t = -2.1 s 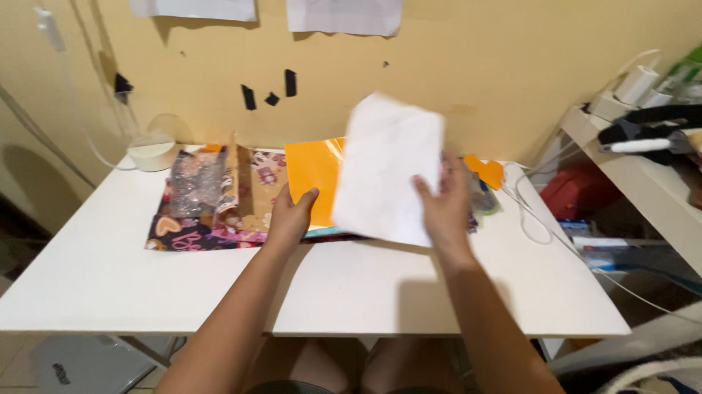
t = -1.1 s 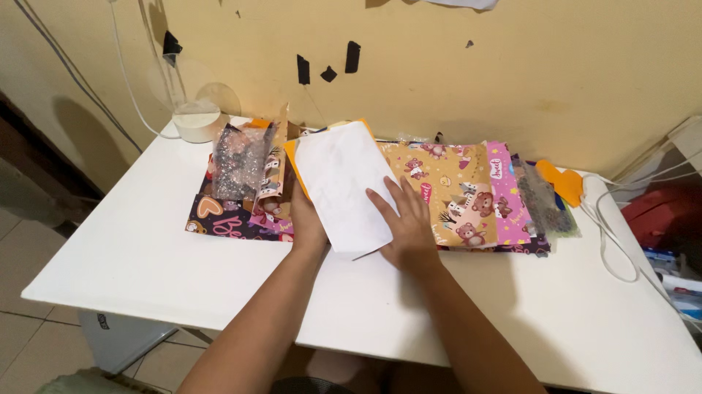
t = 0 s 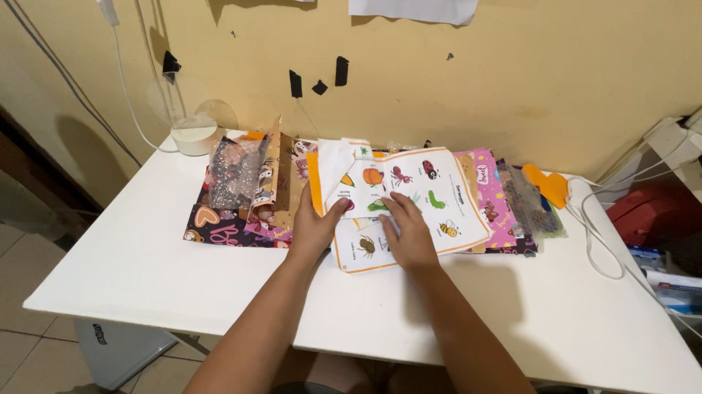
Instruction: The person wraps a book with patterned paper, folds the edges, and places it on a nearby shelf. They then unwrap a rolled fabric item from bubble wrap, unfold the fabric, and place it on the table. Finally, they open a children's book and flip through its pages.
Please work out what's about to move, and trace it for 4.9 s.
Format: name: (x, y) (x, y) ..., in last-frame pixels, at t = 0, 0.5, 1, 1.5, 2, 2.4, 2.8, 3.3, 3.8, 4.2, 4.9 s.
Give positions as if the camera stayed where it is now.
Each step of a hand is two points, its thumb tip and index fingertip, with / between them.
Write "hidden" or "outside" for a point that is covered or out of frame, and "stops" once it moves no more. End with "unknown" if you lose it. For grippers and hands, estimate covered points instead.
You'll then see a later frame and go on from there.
white illustrated paper sheets: (400, 206) (412, 214) (408, 208) (412, 183) (429, 193) (456, 191) (435, 226) (448, 167) (441, 185) (444, 203) (451, 196)
glossy orange paper sheet: (314, 181) outside stops
left hand: (343, 200)/(321, 178) (344, 211)/(328, 190) (348, 195)/(338, 195) (363, 164)/(360, 156) (394, 159)/(388, 130) (416, 160)/(420, 99) (407, 178)/(408, 139) (388, 153)/(384, 157) (388, 169)/(378, 150) (374, 145)/(378, 138) (365, 146)/(375, 143)
right hand: (383, 218)/(385, 198) (384, 220)/(388, 205) (396, 214)/(398, 205) (423, 182)/(467, 129) (494, 146)/(492, 143) (547, 117)/(535, 121) (528, 151)/(526, 158) (507, 168)/(485, 169) (480, 205)/(472, 189) (475, 222)/(472, 222) (513, 182)/(538, 170)

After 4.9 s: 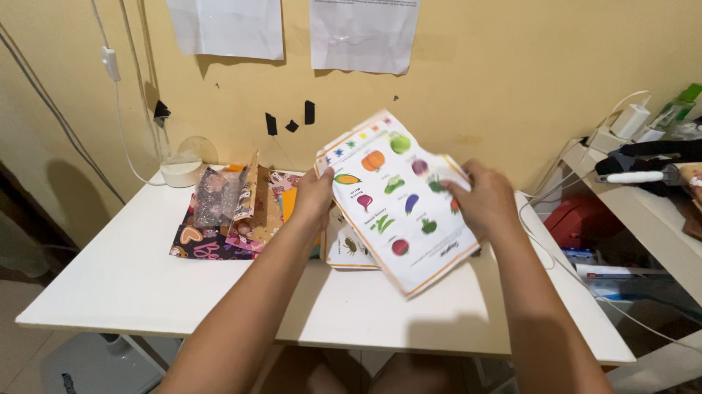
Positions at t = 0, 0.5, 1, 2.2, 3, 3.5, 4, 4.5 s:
white illustrated paper sheets: (400, 202) (378, 218) (374, 224) (398, 166) (363, 201) (359, 187) (352, 242) (348, 238)
left hand: (330, 168)/(338, 165) (331, 236)/(324, 225) (312, 222)/(306, 220) (318, 188)/(321, 184) (325, 189)/(331, 177) (309, 187)/(316, 178) (339, 226)/(338, 202) (380, 180)/(382, 179)
right hand: (442, 185)/(461, 176) (372, 261)/(368, 226) (411, 256)/(380, 247) (415, 193)/(415, 182) (405, 214)/(399, 200) (407, 221)/(402, 198) (394, 208)/(380, 212) (379, 187)/(381, 161)

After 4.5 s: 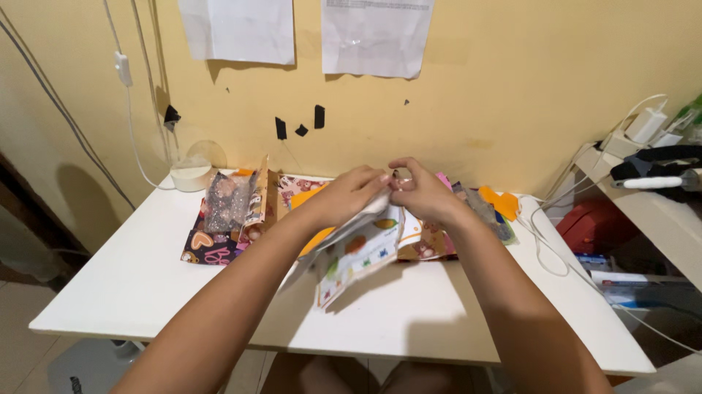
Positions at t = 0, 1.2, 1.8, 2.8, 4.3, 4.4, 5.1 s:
white illustrated paper sheets: (356, 243) (373, 170) (374, 223) (374, 224) (366, 273) (368, 265) (366, 226)
left hand: (390, 185)/(391, 184) (324, 156)/(331, 149) (314, 181)/(326, 178) (330, 204)/(331, 205) (343, 230)/(344, 226) (347, 220)/(347, 203) (343, 222)/(335, 201)
right hand: (388, 192)/(390, 166) (415, 152)/(483, 115) (414, 196)/(403, 195) (414, 209)/(409, 207) (373, 216)/(380, 230) (380, 200)/(384, 209) (396, 218)/(391, 221)

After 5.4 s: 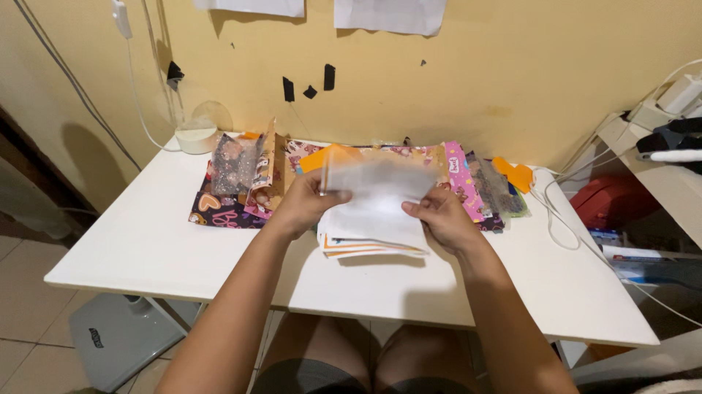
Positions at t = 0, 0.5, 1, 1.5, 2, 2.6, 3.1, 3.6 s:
white illustrated paper sheets: (375, 206) (378, 196) (374, 204) (381, 210) (352, 193) (304, 180) (319, 190) (312, 202)
glossy orange paper sheet: (322, 160) (322, 160) (322, 160) (322, 160) (322, 160) (322, 160) (338, 92) (324, 148)
left hand: (348, 198)/(347, 185) (321, 174)/(341, 170) (367, 208)/(352, 178) (372, 213)/(362, 181) (346, 195)/(334, 168) (292, 179)/(276, 171) (303, 189)/(294, 182) (301, 175)/(307, 162)
right hand: (407, 207)/(399, 193) (424, 197)/(410, 189) (423, 214)/(407, 194) (401, 205)/(400, 213) (374, 199)/(373, 205) (389, 177)/(390, 163) (410, 146)/(416, 139) (389, 180)/(399, 173)

